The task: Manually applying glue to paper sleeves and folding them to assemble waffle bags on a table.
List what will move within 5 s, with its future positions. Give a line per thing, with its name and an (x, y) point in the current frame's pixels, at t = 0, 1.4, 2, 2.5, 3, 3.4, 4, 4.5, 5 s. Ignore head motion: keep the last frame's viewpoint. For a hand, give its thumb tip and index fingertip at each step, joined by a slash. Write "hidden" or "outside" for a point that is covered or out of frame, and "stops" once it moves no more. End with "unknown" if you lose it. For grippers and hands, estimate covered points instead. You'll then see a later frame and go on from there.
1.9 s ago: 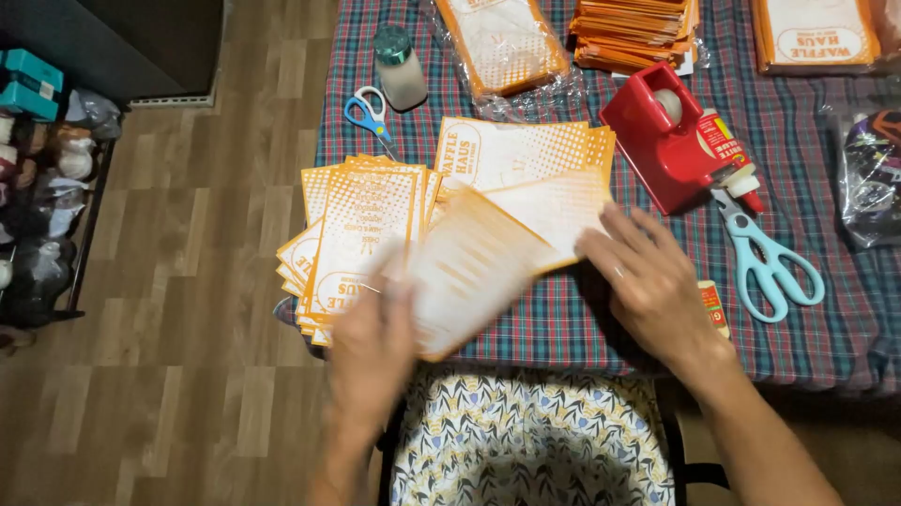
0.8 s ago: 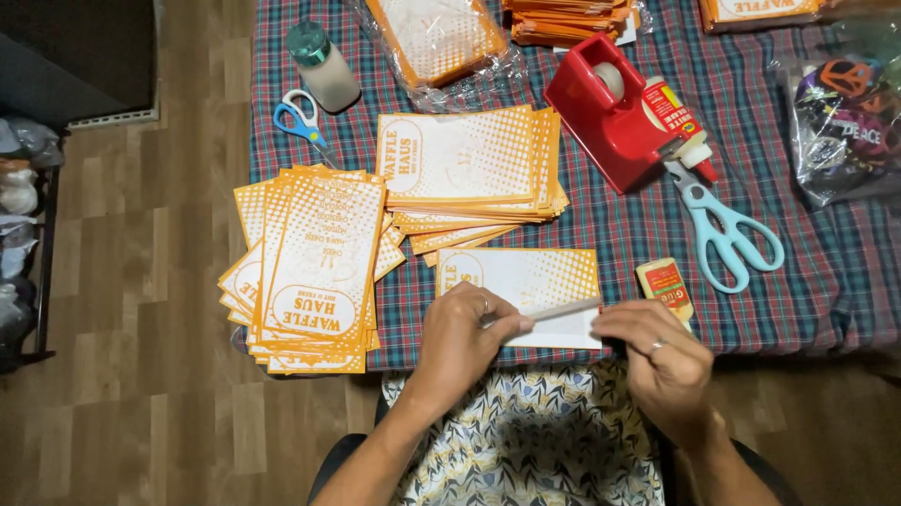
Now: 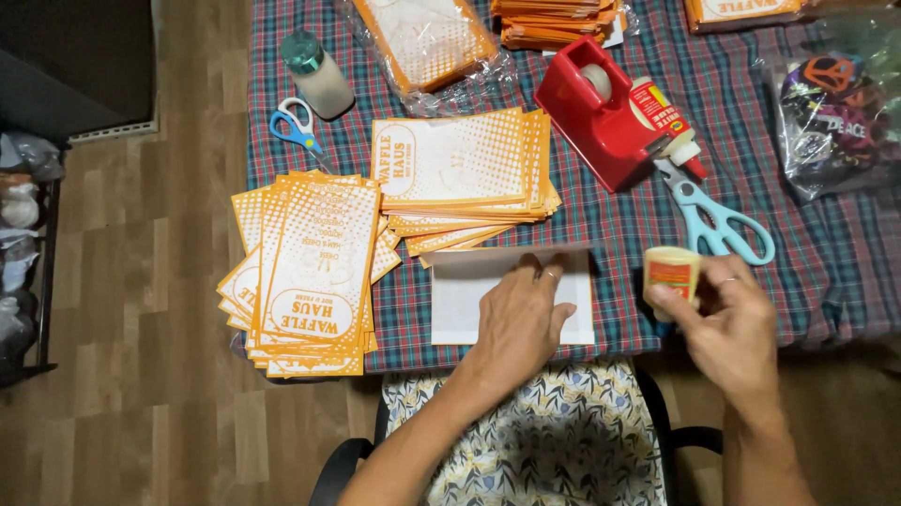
small yellow glue bottle with blue nozzle: (672, 281) (650, 321) (503, 345) (623, 299) (651, 280) stops
orange and white paper waffle sleeve: (511, 292) (514, 273) (513, 259) (512, 263) (520, 295) (514, 293) stops
left hand: (571, 307)/(555, 271) (559, 307)/(556, 247) (550, 274)/(563, 259) (555, 293)/(555, 271) (527, 390)/(525, 391) (476, 349)/(489, 331) (484, 352)/(489, 333) (571, 270)/(553, 237) (446, 288)/(421, 258)
right hand: (659, 293)/(675, 267) (642, 333)/(653, 311) (493, 356)/(507, 329) (636, 300)/(661, 257) (629, 307)/(637, 306) (579, 349)/(570, 333) (579, 338)/(575, 311) (585, 340)/(572, 253) (592, 343)/(574, 259)

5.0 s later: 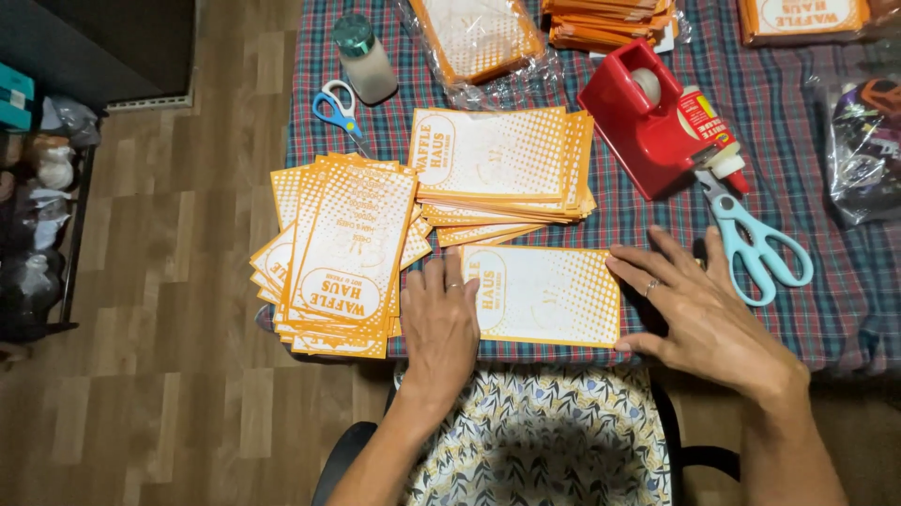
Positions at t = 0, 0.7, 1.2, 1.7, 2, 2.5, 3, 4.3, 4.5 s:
small yellow glue bottle with blue nozzle: (692, 289) (692, 289) (692, 289) (692, 289) (692, 289) (692, 293) (695, 284) (689, 322) (652, 329)
orange and white paper waffle sleeve: (538, 295) (412, 262) (339, 247) stops
orange and white paper waffle sleeve: (487, 153) (517, 210) (532, 283) (538, 282) (541, 284) (544, 282) (544, 260) stops
left hand: (475, 281)/(453, 249) (379, 266)/(342, 237) (519, 324)/(539, 307) (558, 330)/(530, 323) (576, 308)/(546, 279) (536, 328)/(562, 296) (598, 305)/(592, 250) (596, 323)/(592, 248) (581, 289)/(594, 258)
right hand: (618, 349)/(608, 263) (579, 253)/(548, 239) (603, 340)/(591, 315) (672, 324)/(646, 327) (631, 340)/(592, 302) (678, 313)/(719, 264) (679, 295)/(701, 269) (666, 338)/(686, 314) (629, 342)/(646, 321)

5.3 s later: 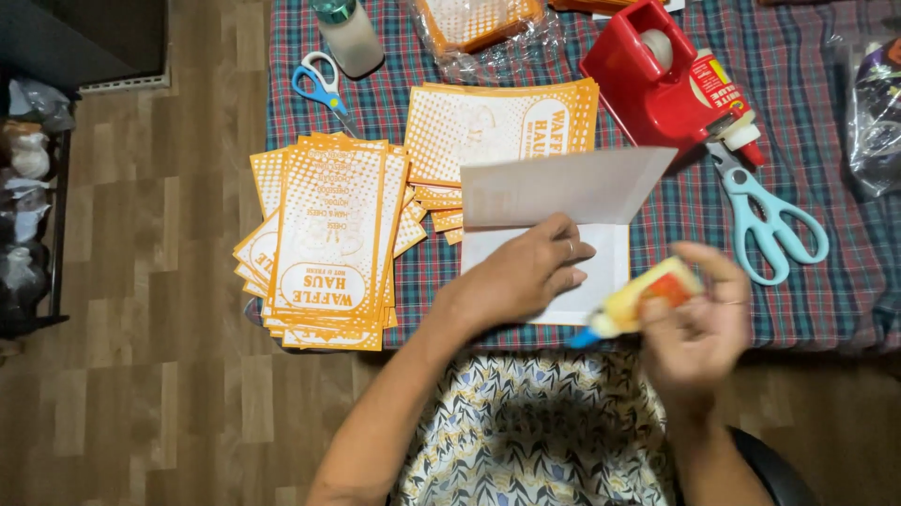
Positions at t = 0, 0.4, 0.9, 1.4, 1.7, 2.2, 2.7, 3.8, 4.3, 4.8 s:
small yellow glue bottle with blue nozzle: (643, 299) (704, 274) (716, 264) stops
orange and white paper waffle sleeve: (546, 235) (554, 274) (549, 273) (548, 272) (548, 272) (545, 273) (544, 276) (341, 246) stops
orange and white paper waffle sleeve: (491, 131) (491, 131) (491, 131) (491, 131) (491, 131) (491, 131) (491, 131) (543, 245) (547, 269) (555, 268)
left hand: (583, 277)/(594, 254) (559, 373)/(572, 393) (494, 324)/(514, 311) (491, 327)/(513, 313) (521, 337)/(518, 313) (609, 267)/(608, 220) (484, 257)/(472, 229) (331, 230)/(296, 204) (539, 302)/(546, 313) (557, 295)/(555, 287)
right hand: (647, 298)/(680, 252) (699, 271)/(741, 223) (624, 338)/(613, 317) (619, 333)/(611, 319) (617, 324)/(614, 278) (620, 326)/(616, 235) (617, 327)/(619, 231) (635, 315)/(590, 295) (635, 320)/(620, 298) (689, 310)/(672, 284)

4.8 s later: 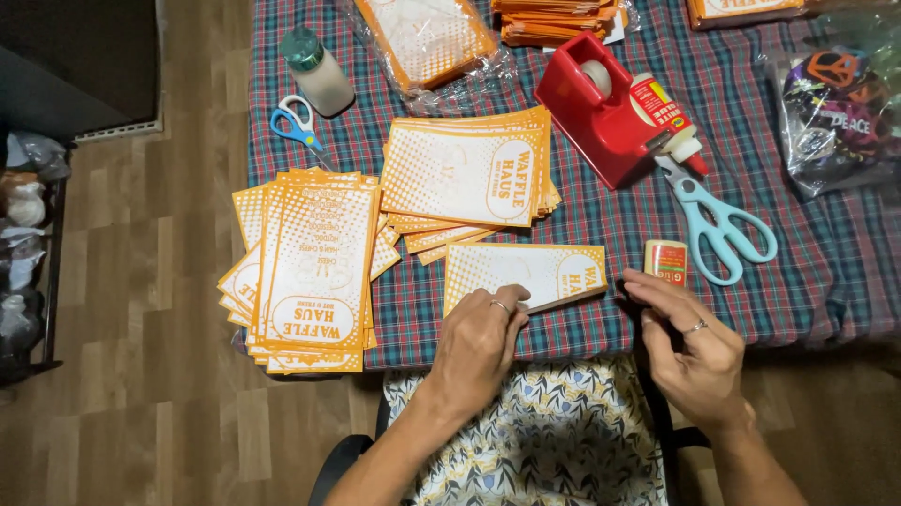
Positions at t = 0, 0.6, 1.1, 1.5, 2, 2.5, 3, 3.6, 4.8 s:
orange and white paper waffle sleeve: (525, 281) (550, 296) (531, 283) (524, 287) (521, 293) (516, 330) (591, 266) (530, 271) (510, 273)
left hand: (527, 306)/(525, 298) (535, 310)/(530, 281) (546, 326)/(554, 320) (557, 322)/(539, 326) (564, 329)/(548, 322) (575, 420)/(533, 413) (497, 327)/(446, 272) (451, 282)/(467, 270) (559, 290)/(554, 253)
right hand: (649, 312)/(629, 289) (618, 323)/(617, 319) (595, 303)/(612, 283) (633, 294)/(627, 276) (574, 360)/(606, 282) (615, 343)/(615, 332) (609, 359)/(619, 343) (543, 394)/(539, 394) (654, 270)/(675, 245)

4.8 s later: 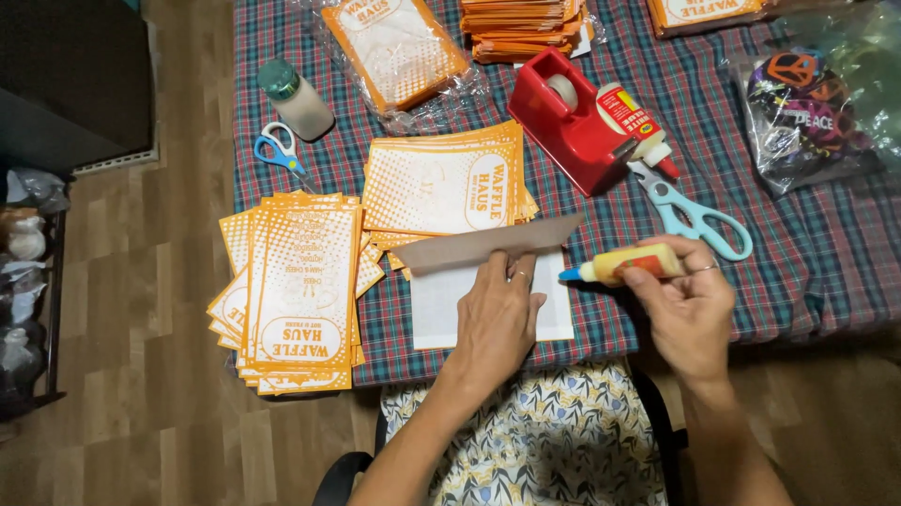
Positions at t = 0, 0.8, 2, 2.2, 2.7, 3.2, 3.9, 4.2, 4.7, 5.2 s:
small yellow glue bottle with blue nozzle: (629, 266) (613, 277) (466, 343) (511, 330) (643, 286) (648, 297) stops
orange and white paper waffle sleeve: (491, 281) (489, 279) (485, 259) (481, 260) (485, 297) stops
left hand: (540, 295)/(532, 259) (548, 318)/(529, 254) (511, 285)/(531, 271) (511, 287)/(513, 291) (482, 382)/(497, 408) (452, 346)/(467, 330) (468, 353)/(467, 333) (475, 359)/(459, 338) (473, 290)/(471, 255) (511, 338)/(457, 295)
right hand: (628, 271)/(647, 245) (608, 282)/(620, 262) (459, 356)/(472, 329) (509, 333)/(522, 305) (633, 283)/(654, 241) (567, 343)/(549, 324) (564, 330)/(544, 287) (563, 334)/(544, 250) (570, 337)/(541, 254) (528, 284)/(538, 237)

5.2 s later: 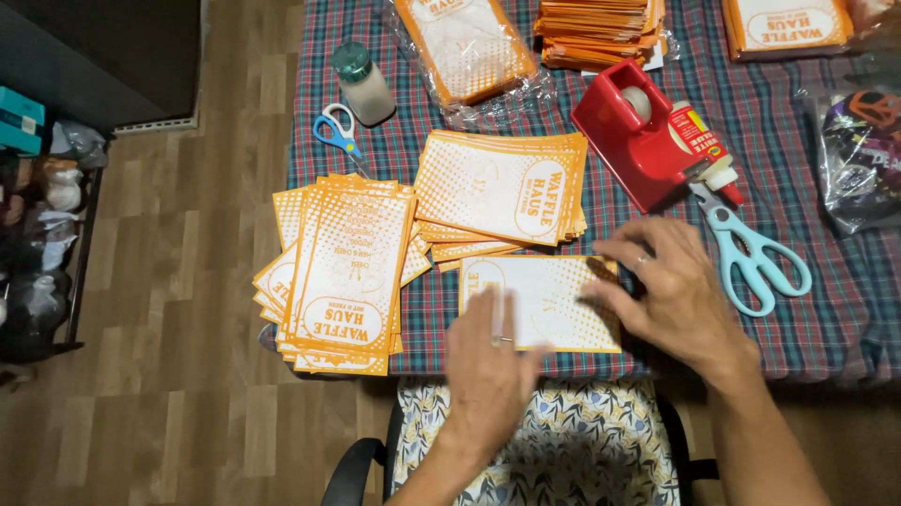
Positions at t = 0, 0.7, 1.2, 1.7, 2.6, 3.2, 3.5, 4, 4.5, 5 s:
orange and white paper waffle sleeve: (539, 302) (305, 229) (354, 259) stops
orange and white paper waffle sleeve: (491, 188) (519, 223) (556, 298) (561, 298) (490, 198) (500, 201) (500, 220) (522, 229) hidden hidden
stack of orange and white waffle sleeves: (498, 200) (498, 200) (498, 200) (498, 200) (498, 200) (500, 196) (500, 210) (521, 213) (565, 234) (588, 291)
left hand: (556, 345)/(509, 296) (315, 306)/(315, 279) (552, 342)/(539, 329) (485, 320)/(494, 312) (500, 287)/(495, 263) (499, 280)/(494, 257) (506, 279)/(505, 245) (519, 281)/(500, 247) (567, 273)/(518, 225) (568, 300)/(526, 238)
right hand: (582, 293)/(599, 247) (604, 244)/(590, 240) (609, 320)/(622, 305) (629, 328)/(630, 316) (593, 217)/(574, 220) (506, 181)/(522, 141) (524, 205)/(568, 184) (553, 228)/(573, 183) (577, 273)/(598, 245) (560, 299)/(621, 237)

